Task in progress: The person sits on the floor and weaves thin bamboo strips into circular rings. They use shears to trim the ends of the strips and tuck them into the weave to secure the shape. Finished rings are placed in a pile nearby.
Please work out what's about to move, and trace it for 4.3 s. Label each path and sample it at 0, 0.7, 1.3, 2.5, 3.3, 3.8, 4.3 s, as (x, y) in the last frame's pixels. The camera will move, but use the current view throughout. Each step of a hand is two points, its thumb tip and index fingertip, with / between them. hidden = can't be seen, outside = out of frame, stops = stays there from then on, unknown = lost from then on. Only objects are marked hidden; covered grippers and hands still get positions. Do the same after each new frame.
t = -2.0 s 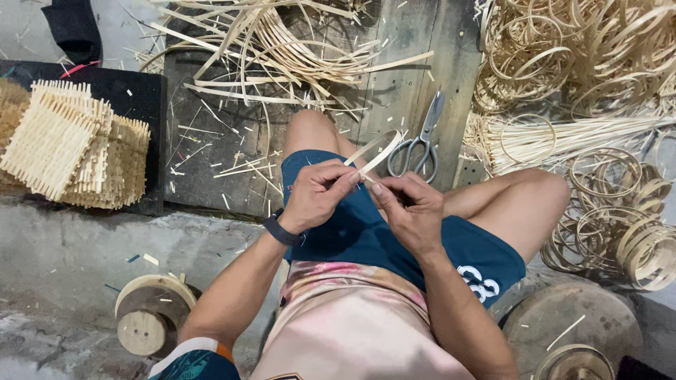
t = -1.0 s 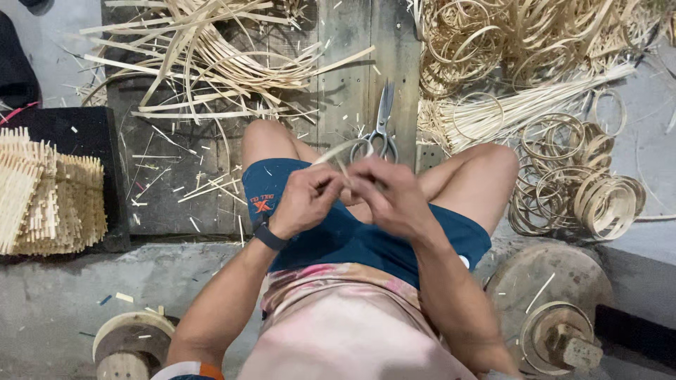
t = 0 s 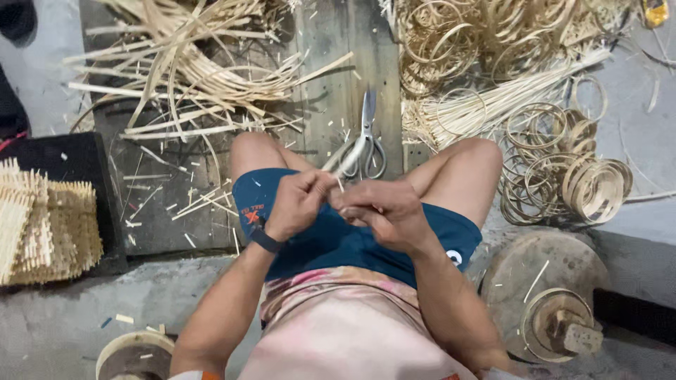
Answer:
bamboo strip ring: (342, 158) (346, 157) (387, 188) (347, 207) (317, 207) (333, 216) (322, 175)
left hand: (332, 183)/(338, 187) (338, 196)/(344, 189) (357, 203)/(361, 209) (319, 189)/(326, 186) (330, 186)/(335, 196) (327, 181)/(339, 188) (302, 176)/(296, 171)
right hand: (352, 206)/(345, 202) (351, 195)/(351, 182) (350, 162)/(341, 171) (324, 195)/(322, 179) (343, 185)/(345, 182) (343, 187)/(346, 181) (347, 179)/(339, 182)

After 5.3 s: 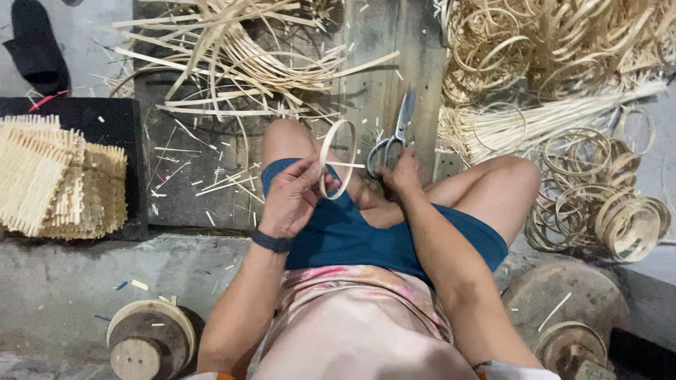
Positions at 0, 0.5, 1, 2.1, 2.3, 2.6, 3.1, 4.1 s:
bamboo strip ring: (338, 159) (319, 136) (336, 135) (329, 137) (329, 136) (332, 137) (332, 139) (360, 169)
grey-handled metal shears: (398, 137) (394, 192) (378, 200) (375, 200) (375, 200) (374, 199) (371, 199) (398, 136)
left hand: (317, 167)/(324, 161) (304, 154)/(308, 150) (317, 151)/(320, 147) (315, 153)/(316, 148) (315, 154)/(317, 149) (317, 155)/(320, 150) (318, 154)/(321, 150) (327, 138)/(333, 153)
right hand: (382, 167)/(405, 150) (379, 201)/(391, 192) (372, 216)/(392, 207) (370, 218)/(389, 208) (370, 218)/(389, 209) (370, 217)/(389, 209) (373, 212)/(390, 208) (415, 149)/(391, 158)

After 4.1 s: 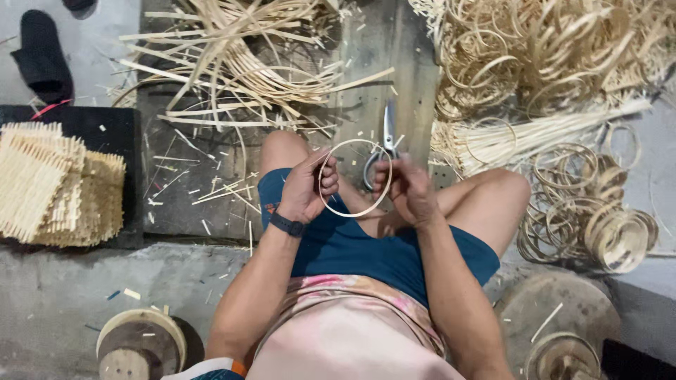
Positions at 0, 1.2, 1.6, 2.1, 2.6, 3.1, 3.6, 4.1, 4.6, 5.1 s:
bamboo strip ring: (355, 178) (368, 210) (369, 204) (370, 193) (382, 199) (378, 155) (377, 156) hidden hidden hidden
left hand: (322, 149)/(328, 163) (357, 167)/(351, 181) (359, 163)/(344, 180) (351, 153)/(342, 174) (365, 152)/(354, 168) (333, 136)/(335, 169) (328, 141)/(337, 172) (310, 139)/(309, 135) (316, 126)/(323, 113) (324, 180)/(300, 161)
right hand: (408, 159)/(385, 168) (392, 171)/(390, 196) (398, 168)/(394, 192) (415, 166)/(393, 184) (421, 165)/(408, 189) (419, 183)/(395, 190) (416, 182)/(391, 176) (502, 118)/(486, 111) (393, 183)/(389, 179) (406, 178)/(400, 177)

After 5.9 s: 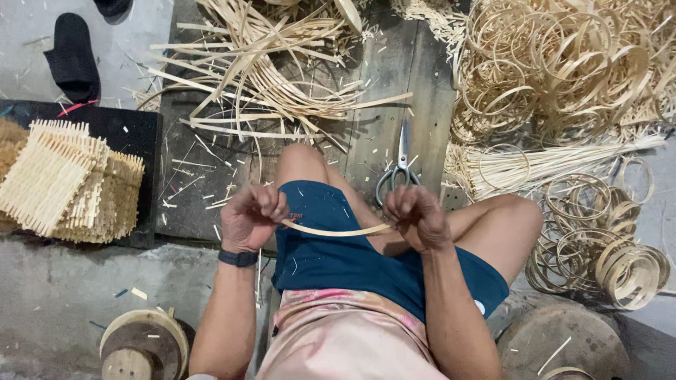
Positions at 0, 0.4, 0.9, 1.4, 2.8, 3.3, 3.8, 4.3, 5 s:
bamboo strip ring: (336, 231) (327, 223) (317, 215) (317, 214) (411, 212) (433, 166) (428, 164) (428, 152) (425, 159)
thin bamboo binding strip: hidden hidden hidden hidden hidden hidden hidden (505, 185) (432, 190)
left hand: (243, 183)/(260, 204) (295, 197)/(289, 209) (298, 201)/(302, 205) (331, 204)/(324, 217) (390, 184)/(392, 196) (396, 150)/(403, 155) (394, 150)/(400, 157) (405, 156)/(414, 164) (413, 184)/(417, 184)
right hand: (423, 190)/(409, 212) (361, 182)/(372, 201) (350, 203)/(344, 191) (352, 222)/(328, 211) (438, 187)/(428, 195) (545, 190)/(539, 193) (524, 203)/(520, 203) (521, 180)/(521, 173) (443, 199)/(444, 199)

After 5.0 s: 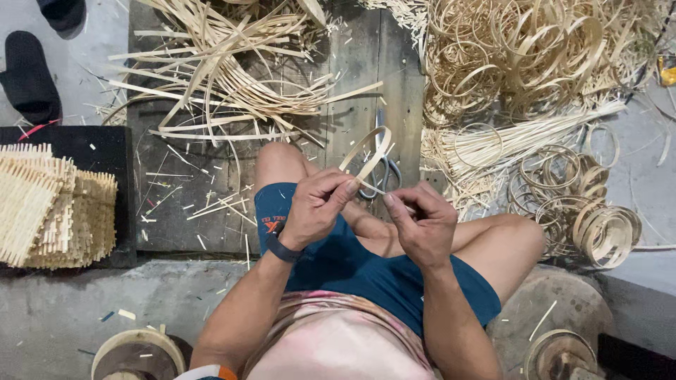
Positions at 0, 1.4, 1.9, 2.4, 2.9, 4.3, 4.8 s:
bamboo strip ring: (364, 158) (414, 210) (358, 178) (426, 217) (378, 179) (340, 124) (386, 219)
thin bamboo binding strip: (375, 189) (412, 179) (433, 222) (451, 260) hidden hidden hidden
left hand: (354, 186)/(360, 184) (391, 227)/(399, 236) (370, 214)/(377, 208) (391, 213)/(394, 218) (379, 166)/(383, 168) (366, 129)/(365, 134) (380, 179)/(390, 178)
right hand: (387, 197)/(388, 196) (392, 180)/(390, 181) (388, 212)/(389, 202) (397, 171)/(396, 175) (392, 197)/(394, 191) (425, 187)/(428, 171) (409, 176)/(409, 175)

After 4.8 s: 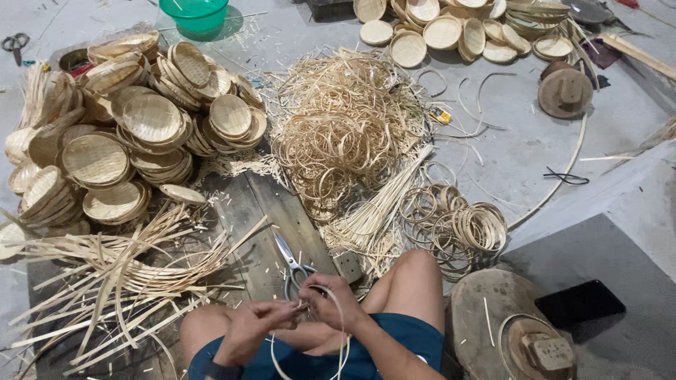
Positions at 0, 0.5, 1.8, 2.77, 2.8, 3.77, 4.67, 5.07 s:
grey-handled metal shears: (293, 266) (293, 266) (293, 266) (293, 266) (293, 266) (293, 266) (293, 311) (278, 329)
bamboo strip ring: (309, 340) (296, 307) (307, 331) (287, 330) (286, 334) (217, 312) (211, 312) (214, 301)
thin bamboo binding strip: hidden hidden hidden hidden hidden hidden (233, 301) (242, 280)
left hand: (287, 311)/(295, 305) (297, 300)/(301, 301) (298, 298)/(294, 314) (274, 324)/(270, 316) (272, 328)/(268, 319) (216, 331)/(212, 324) (192, 318)/(202, 312) (205, 317)/(206, 311)
right hand: (302, 292)/(303, 293) (318, 276)/(314, 270) (308, 304)/(310, 299) (280, 316)/(278, 330) (279, 319)/(278, 334) (327, 274)/(318, 288) (309, 331)/(313, 323) (294, 349)/(308, 332)

